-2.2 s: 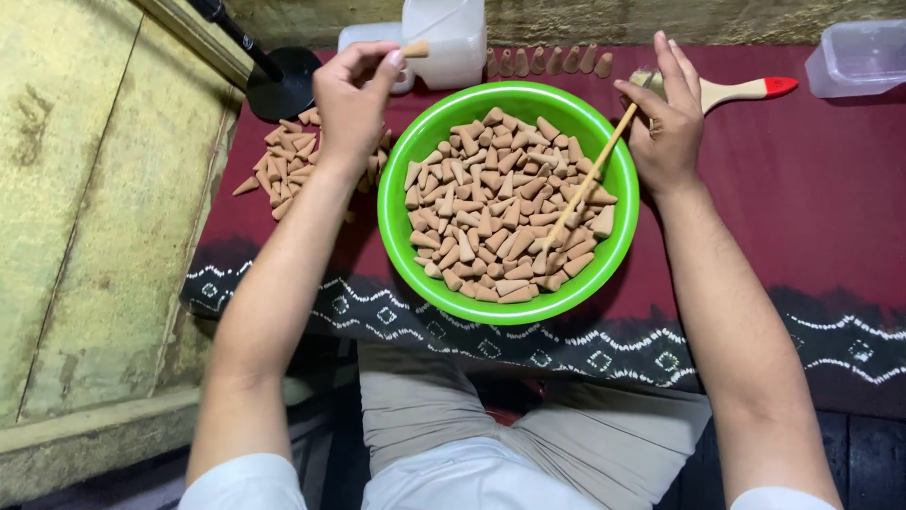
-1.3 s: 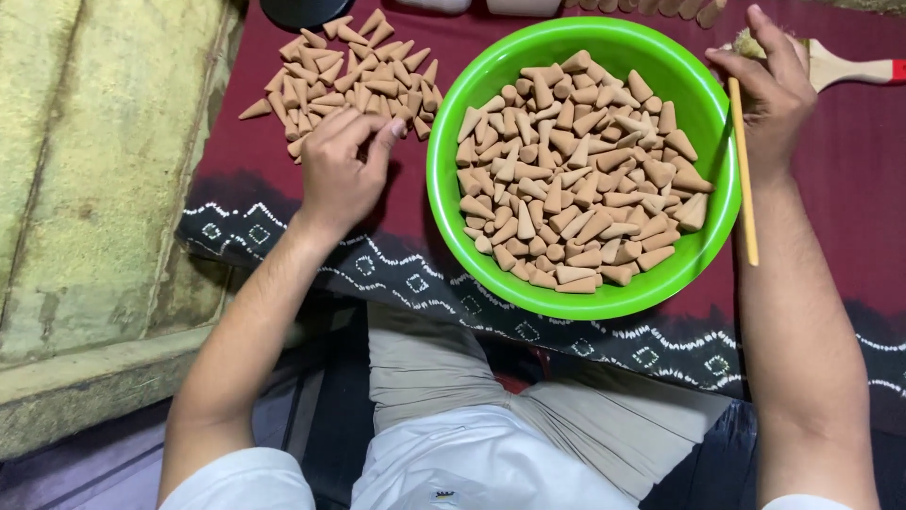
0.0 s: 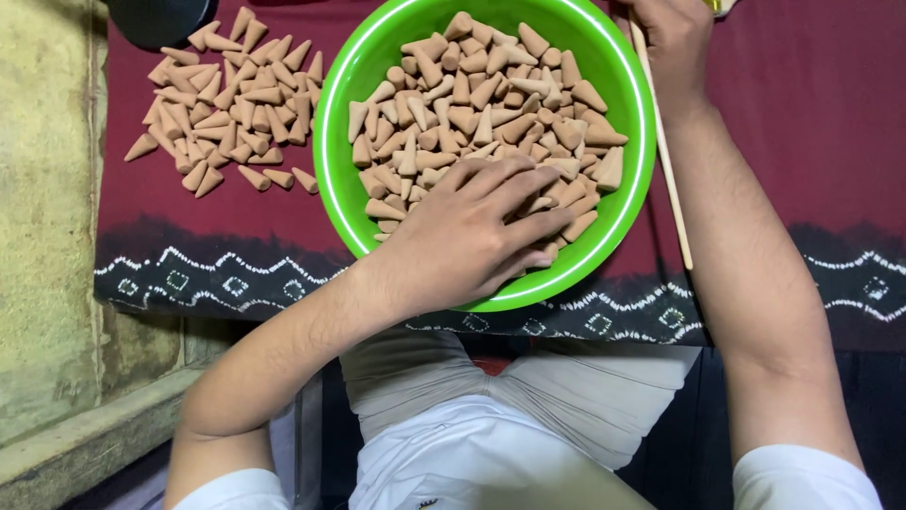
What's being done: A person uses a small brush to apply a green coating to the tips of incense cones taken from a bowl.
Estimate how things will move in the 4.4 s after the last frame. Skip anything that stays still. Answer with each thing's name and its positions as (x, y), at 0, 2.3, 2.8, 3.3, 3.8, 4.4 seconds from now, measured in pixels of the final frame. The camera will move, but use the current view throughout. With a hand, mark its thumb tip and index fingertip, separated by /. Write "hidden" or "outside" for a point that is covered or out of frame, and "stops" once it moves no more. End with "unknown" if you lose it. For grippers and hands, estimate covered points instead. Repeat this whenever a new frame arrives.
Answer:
thin long-handled wooden brush: (661, 142) hidden (666, 134) (678, 129) (676, 114) (676, 115)
left hand: (555, 261)/(570, 215) (584, 201)/(583, 173) (487, 148)/(485, 139) (525, 150)/(561, 111) (522, 134)/(557, 112) (498, 62)/(505, 26)

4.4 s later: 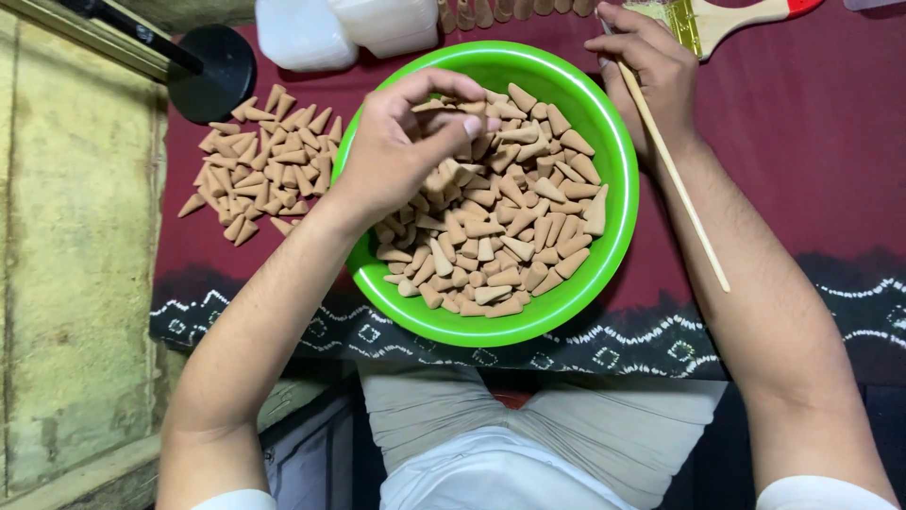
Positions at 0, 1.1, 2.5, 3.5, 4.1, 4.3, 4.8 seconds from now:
thin long-handled wooden brush: (662, 153) (672, 147) (675, 148) (681, 143) (671, 124) (666, 119) (661, 119)
left hand: (477, 125)/(480, 96) (454, 99)/(480, 79) (420, 133)/(437, 123) (465, 193)/(430, 156) (392, 167)/(413, 97) (422, 196)/(443, 135) (425, 167)/(432, 180)
right hand: (609, 57)/(588, 42) (593, 50)/(585, 42) (591, 56)/(587, 47) (596, 55)/(590, 48) (592, 57)/(593, 49) stops

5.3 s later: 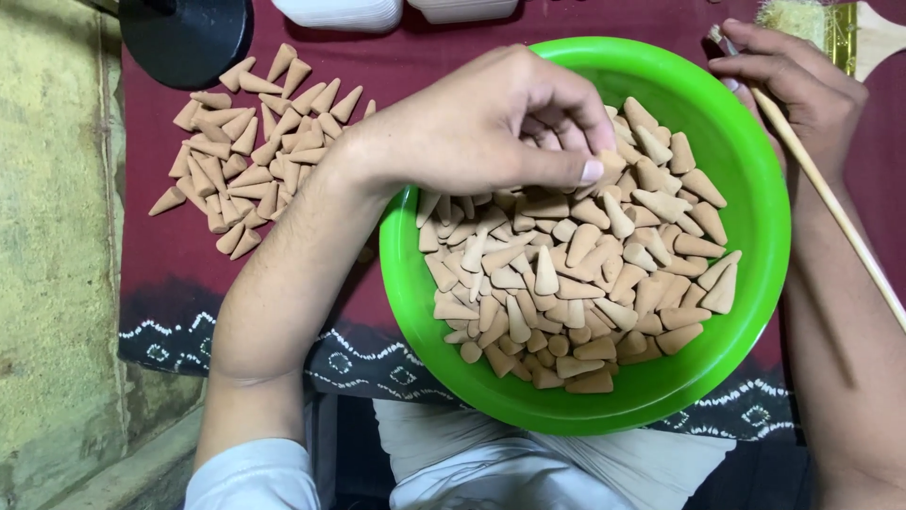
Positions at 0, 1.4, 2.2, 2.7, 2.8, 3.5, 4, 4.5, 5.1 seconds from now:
thin long-handled wooden brush: (818, 181) (855, 197) outside outside outside (901, 261) (872, 214) (873, 221) outside
tan incense cone: (606, 169) (602, 141) (592, 87) (602, 83) (603, 83) (598, 79) (600, 86) (600, 82) (597, 73)
left hand: (607, 179)/(611, 170) (617, 142)/(630, 138) (605, 101)/(614, 70) (606, 86)/(616, 52) (608, 84)/(620, 50) (599, 79)/(615, 32) (598, 85)/(624, 50) (595, 82)/(624, 46) (602, 72)/(631, 28)
right hand: (727, 75)/(717, 62) (734, 62)/(743, 38) (828, 14)/(870, 5) (670, 72)/(703, 47) (665, 78)/(696, 56) (673, 108)/(669, 88) (671, 114)/(684, 115) (666, 113)/(690, 104) (715, 102)/(699, 74)

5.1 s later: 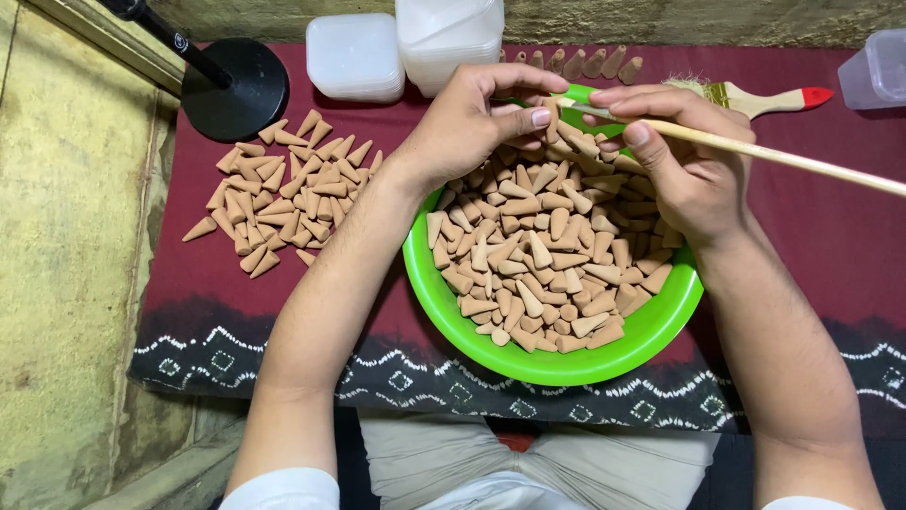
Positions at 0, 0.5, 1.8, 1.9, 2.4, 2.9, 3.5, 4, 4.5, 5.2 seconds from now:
thin long-handled wooden brush: (736, 146) (736, 127) (729, 152) (739, 188) (740, 165) (737, 166) (730, 177) (728, 176) (733, 148) (751, 178)
left hand: (552, 116)/(568, 89) (550, 116)/(569, 94) (554, 117)/(558, 100) (553, 115)/(559, 98) (555, 118)/(565, 93) (553, 121)/(570, 95) (560, 128)/(556, 107) (560, 127)/(549, 105) (557, 126)/(555, 104) (559, 134)/(547, 109)
right hand: (621, 125)/(611, 111) (615, 136)/(602, 136) (604, 156)/(597, 154) (612, 146)/(601, 145) (618, 146)/(606, 143) (614, 146)/(603, 140) (622, 152)/(609, 151) (622, 151)/(612, 150) (623, 147)/(612, 148) (629, 146)/(612, 144)

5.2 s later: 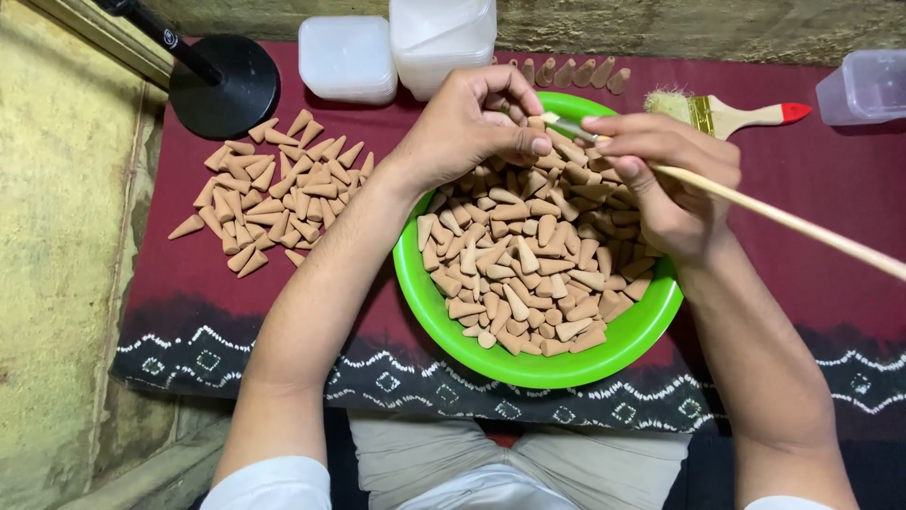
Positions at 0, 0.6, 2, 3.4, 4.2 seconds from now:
thin long-handled wooden brush: (729, 194) (709, 188) (710, 189) (712, 187) (713, 196)
left hand: (549, 145)/(537, 120) (551, 142)/(539, 118) (531, 126)/(558, 99) (549, 132)/(542, 113) (555, 150)/(552, 127)

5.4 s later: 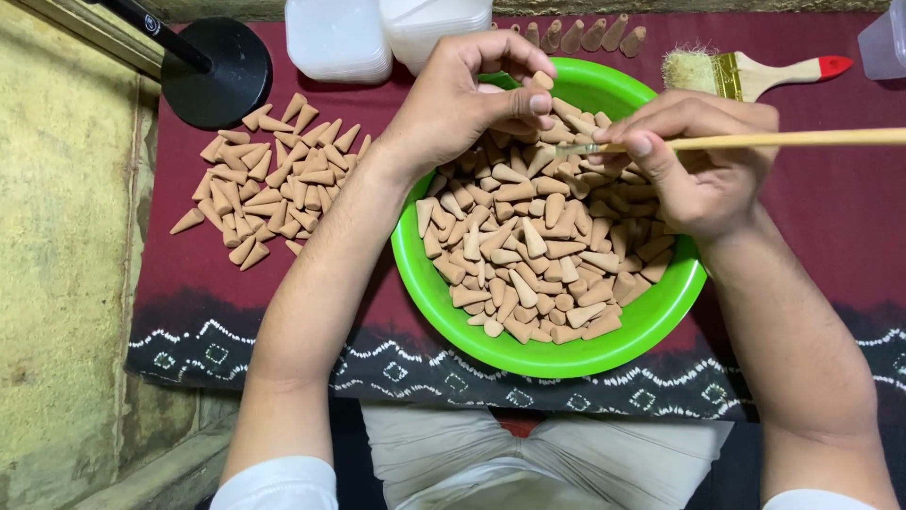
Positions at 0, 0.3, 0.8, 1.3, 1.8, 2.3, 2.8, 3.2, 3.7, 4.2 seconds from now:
thin long-handled wooden brush: (729, 142) (729, 165) (730, 141) (734, 136) (733, 147) (728, 136) (734, 147) (738, 142) (724, 140) (728, 152)
left hand: (553, 100)/(551, 77) (550, 98)/(552, 68) (548, 93)/(562, 59) (545, 87)/(555, 32) (554, 108)/(560, 77) (555, 108)/(543, 89) (551, 100)/(556, 71) (552, 105)/(559, 70) (553, 114)/(540, 85) (551, 112)/(538, 81)
right hand: (624, 127)/(620, 132) (621, 136)/(617, 137) (638, 121)/(626, 122) (630, 131)/(622, 129) (647, 131)/(632, 130) (651, 132)/(633, 129) (646, 134)/(630, 130) (643, 125)/(632, 128) (653, 133)/(640, 133) (642, 144)/(629, 142)

